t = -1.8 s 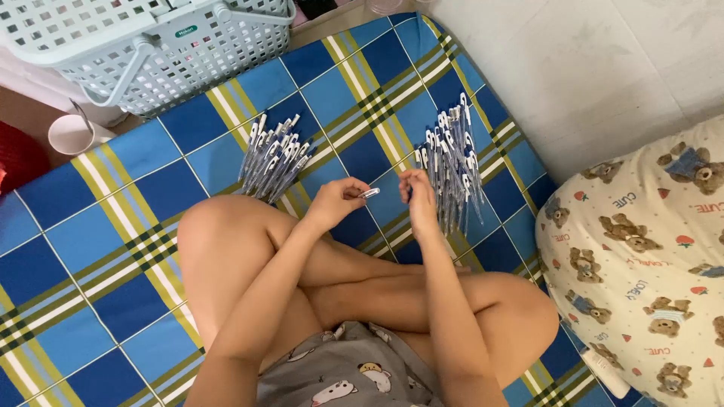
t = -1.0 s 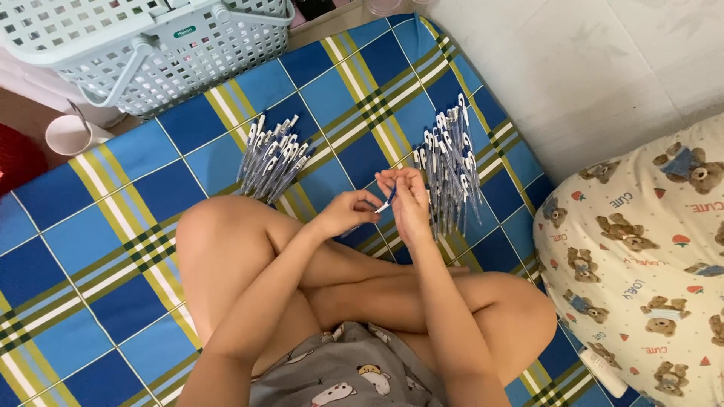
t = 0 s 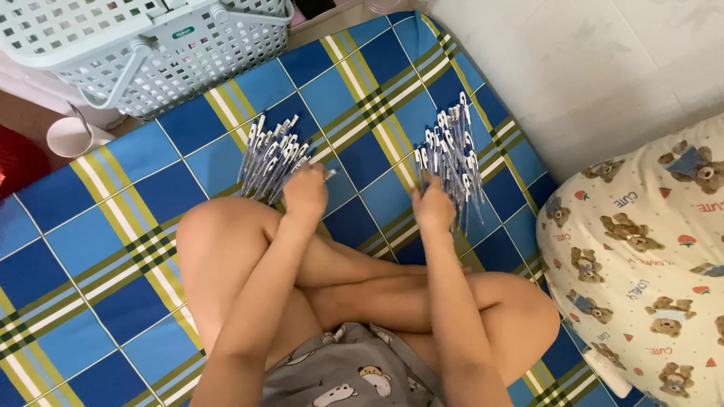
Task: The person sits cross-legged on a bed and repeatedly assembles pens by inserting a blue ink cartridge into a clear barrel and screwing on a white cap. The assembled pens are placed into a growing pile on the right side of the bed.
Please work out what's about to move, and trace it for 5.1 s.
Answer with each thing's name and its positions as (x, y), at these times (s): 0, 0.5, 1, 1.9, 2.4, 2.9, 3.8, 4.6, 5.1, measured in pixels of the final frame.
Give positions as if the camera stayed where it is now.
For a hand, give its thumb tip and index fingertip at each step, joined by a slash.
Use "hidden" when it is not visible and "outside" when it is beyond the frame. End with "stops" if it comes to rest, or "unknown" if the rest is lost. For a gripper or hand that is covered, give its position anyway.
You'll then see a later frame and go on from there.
clear pen with white clip: hidden (415, 171) (356, 188) (371, 202) (368, 176) (360, 152) (353, 190) (361, 188) (363, 190)
blue pen plunger: hidden hidden hidden (401, 181) (388, 199) (410, 192) (413, 194) hidden hidden
left hand: (320, 178)/(321, 176) (296, 161)/(290, 153) (364, 181)/(365, 175) (378, 207)/(379, 198) (378, 176)/(379, 179) (366, 158)/(369, 160) (354, 173)/(361, 166) (365, 192)/(370, 180) (364, 196)/(370, 187)
right hand: (414, 191)/(424, 184) (419, 189)/(424, 192) (362, 207)/(362, 199) (411, 168)/(404, 170) (387, 177)/(381, 187) (406, 175)/(406, 173) (419, 166)/(415, 180) (428, 166)/(422, 179) (429, 166)/(422, 176)

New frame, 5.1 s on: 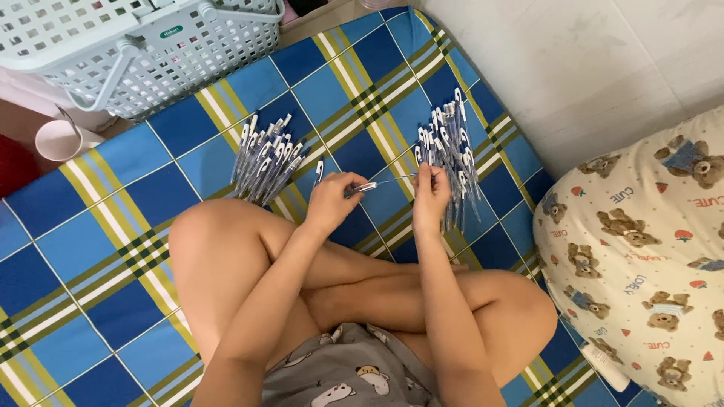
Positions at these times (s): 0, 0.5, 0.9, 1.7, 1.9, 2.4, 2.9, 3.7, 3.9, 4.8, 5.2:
clear pen with white clip: (359, 189) (362, 196) (371, 202) (366, 202) (360, 201) (284, 162) hidden hidden hidden hidden hidden
clear pen with white clip: hidden hidden hidden hidden hidden (418, 206) (371, 196) stops
left hand: (360, 195)/(366, 186) (366, 202)/(370, 191) (377, 209)/(377, 195) (367, 205)/(372, 198) (363, 204)/(367, 196) (299, 161)/(293, 155) (372, 204)/(374, 184) (372, 193)/(381, 195) (372, 190)/(381, 191) (374, 190)/(381, 191) (374, 201)/(375, 199)
right hand: (426, 163)/(418, 174) (408, 170)/(398, 169) (404, 169)/(391, 172) (382, 192)/(382, 198) (382, 187)/(387, 200) (416, 207)/(422, 203) (381, 178)/(382, 177) (385, 175)/(381, 176) (389, 171)/(382, 171) (397, 168)/(387, 167) (411, 169)/(405, 173)

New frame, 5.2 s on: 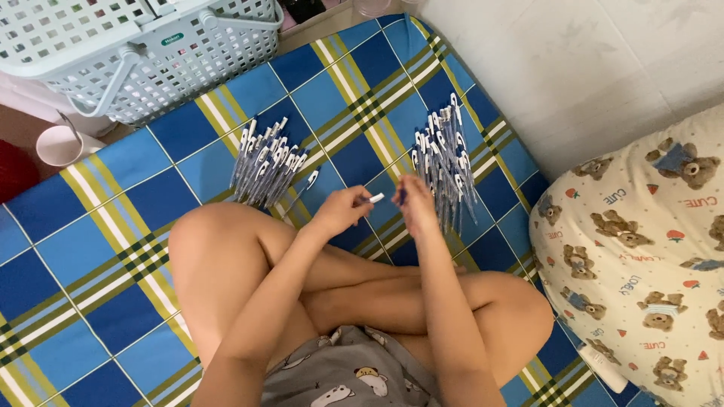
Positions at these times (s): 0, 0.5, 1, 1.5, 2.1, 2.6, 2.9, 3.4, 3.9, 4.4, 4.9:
clear pen with white clip: (365, 202) (357, 173) (327, 154) (343, 196) (345, 195) (353, 196) (354, 196) (354, 195) (360, 198) (357, 203) (352, 206)
thin ink refill: hidden hidden (385, 167) (393, 167) (397, 180) (391, 185) (390, 187) hidden hidden hidden hidden
left hand: (371, 205)/(372, 203) (364, 175)/(367, 176) (339, 150)/(339, 157) (345, 177)/(360, 175) (354, 180)/(362, 176) (360, 192)/(370, 186) (359, 196)/(372, 188) (362, 194)/(371, 183) (364, 201)/(374, 189) (357, 204)/(368, 199) (353, 208)/(363, 203)
right hand: (407, 173)/(401, 178) (385, 175)/(372, 185) (399, 174)/(396, 174) (404, 173)/(402, 169) (420, 166)/(408, 177) (422, 165)/(409, 180) (422, 167)/(408, 183) (409, 176)/(396, 177) (394, 174)/(389, 173) (370, 189)/(373, 217) (364, 197)/(367, 220)

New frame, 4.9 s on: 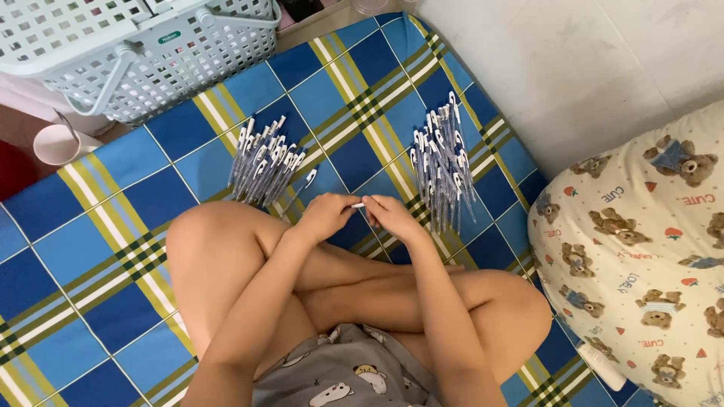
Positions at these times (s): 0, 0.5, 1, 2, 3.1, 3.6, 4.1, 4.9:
clear pen with white clip: (352, 206) (294, 173) hidden hidden hidden hidden hidden hidden
clear pen with white clip: hidden hidden (413, 175) (363, 198) (363, 196) (357, 164) (339, 141) (335, 192)
thin ink refill: hidden hidden hidden hidden hidden hidden (377, 172) (397, 168)
left hand: (352, 208)/(363, 203) (305, 171)/(304, 166) (327, 186)/(315, 183) (370, 204)/(373, 192) (367, 199)/(375, 190) (361, 172)/(363, 176) (352, 154)/(357, 157) (343, 174)/(350, 174)
right hand: (363, 197)/(367, 220) (414, 193)/(423, 193) (414, 194)/(423, 195) (381, 178)/(381, 181) (424, 168)/(414, 166) (377, 177)/(365, 183) (387, 182)/(385, 177) (400, 169)/(396, 182)

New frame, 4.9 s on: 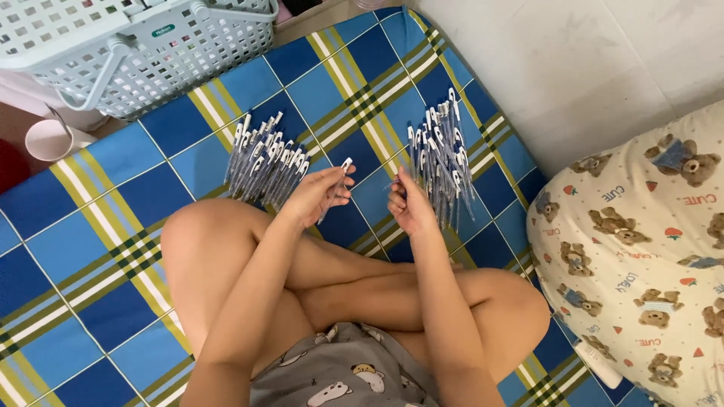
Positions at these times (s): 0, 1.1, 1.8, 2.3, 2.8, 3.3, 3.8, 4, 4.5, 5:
clear pen with white clip: (335, 189) (351, 192) (357, 199) (354, 197) (301, 177) hidden hidden hidden hidden hidden
clear pen with white clip: hidden hidden hidden hidden hidden (409, 185) (355, 184) (362, 194) stops
thin ink refill: (397, 165) (378, 182) hidden hidden hidden hidden hidden hidden hidden hidden
left hand: (342, 171)/(349, 170) (357, 196)/(358, 187) (363, 203)/(365, 193) (357, 199)/(360, 192) (307, 172)/(311, 169) (337, 171)/(334, 158) (366, 183)/(363, 179) (371, 200)/(368, 192) (371, 198)/(371, 192) (366, 196)/(365, 190)
right hand: (400, 166)/(396, 179) (376, 176)/(376, 183) (389, 174)/(380, 168) (374, 188)/(368, 196) (417, 187)/(420, 184) (403, 197)/(406, 197) (370, 200)/(364, 189) (375, 179)/(377, 180) (382, 176)/(380, 175) (395, 183)/(396, 180)

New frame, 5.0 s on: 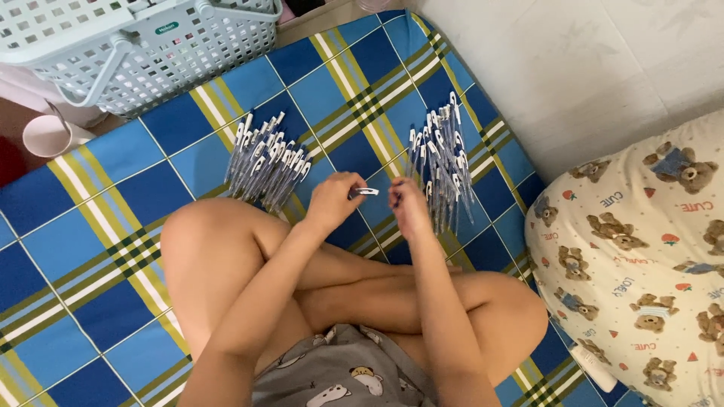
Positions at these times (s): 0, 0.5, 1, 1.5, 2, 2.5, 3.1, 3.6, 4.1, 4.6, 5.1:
clear pen with white clip: (359, 192) (359, 162) (335, 168) (337, 192) (341, 185) (347, 194) (335, 187) (346, 192) (351, 193) (350, 183) (346, 180)
thin ink refill: hidden hidden (392, 163) (406, 161) (379, 153) (369, 163) (356, 174) (371, 190) (366, 181) hidden hidden
blue pen plunger: (397, 197) (385, 195) hidden hidden hidden hidden hidden hidden hidden (386, 180) (389, 173)
left hand: (364, 196)/(364, 190) (367, 168)/(368, 171) (345, 172)/(341, 165) (340, 176)/(350, 169) (351, 189)/(348, 175) (353, 203)/(354, 188) (338, 193)/(339, 184) (348, 200)/(353, 190) (353, 201)/(358, 191) (356, 187)/(359, 174) (356, 182)/(357, 167)
right hand: (393, 184)/(394, 180) (385, 175)/(378, 186) (406, 169)/(402, 168) (411, 165)/(399, 180) (371, 189)/(369, 179) (382, 190)/(382, 189) (351, 205)/(348, 187) (372, 183)/(373, 178) (361, 184)/(365, 175) (398, 169)/(391, 165) (405, 168)/(400, 163)

